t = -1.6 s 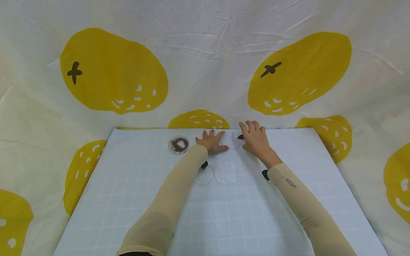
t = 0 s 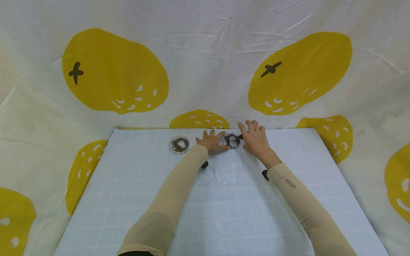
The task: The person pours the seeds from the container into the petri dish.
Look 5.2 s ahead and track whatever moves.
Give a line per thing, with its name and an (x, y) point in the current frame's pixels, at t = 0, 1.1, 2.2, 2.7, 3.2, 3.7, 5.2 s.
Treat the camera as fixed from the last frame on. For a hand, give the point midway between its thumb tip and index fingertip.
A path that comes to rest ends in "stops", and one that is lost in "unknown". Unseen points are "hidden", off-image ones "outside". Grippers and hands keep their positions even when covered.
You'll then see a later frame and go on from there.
clear plastic seed container: (243, 137) (243, 137) (257, 138) (269, 140) (288, 144) (289, 149) (291, 151)
right hand: (242, 134) (247, 134) (262, 135) (276, 137) (296, 144) (297, 149) (267, 139)

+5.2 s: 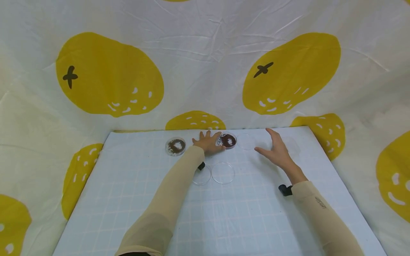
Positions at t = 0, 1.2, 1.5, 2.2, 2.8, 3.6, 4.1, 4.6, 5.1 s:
clear petri dish lid: (247, 142) (247, 142) (247, 142) (246, 139) (236, 138) (226, 140) stops
right hand: (262, 138) (249, 143) (249, 143) (246, 138) (235, 135) (225, 135) stops

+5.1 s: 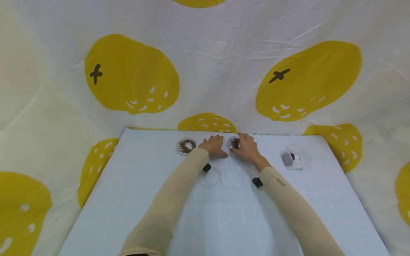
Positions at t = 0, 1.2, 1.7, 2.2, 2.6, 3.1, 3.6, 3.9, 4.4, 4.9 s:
clear plastic seed container: (295, 157) (295, 157) (295, 157) (295, 157) (297, 157) (291, 158) (274, 158) (261, 157) (246, 162) (232, 168)
left hand: (225, 146) (198, 173) (196, 177) (201, 176) stops
right hand: (235, 141) (261, 162) (290, 164) (306, 162) (305, 162) (299, 161) (279, 159) (266, 161) (247, 164) (236, 168)

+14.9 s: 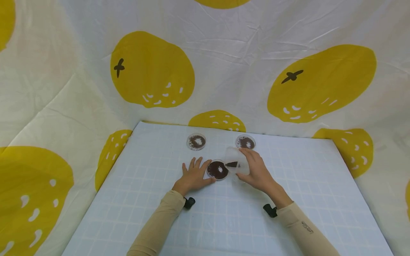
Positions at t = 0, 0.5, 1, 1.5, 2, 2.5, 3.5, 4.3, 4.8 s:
clear plastic seed container: (236, 161) (247, 158) (252, 154) (268, 151) (282, 151) (298, 154) stops
right hand: (238, 163) (250, 160) (257, 158) (275, 156) (290, 155) (305, 156) (305, 160) (300, 152) (279, 152)

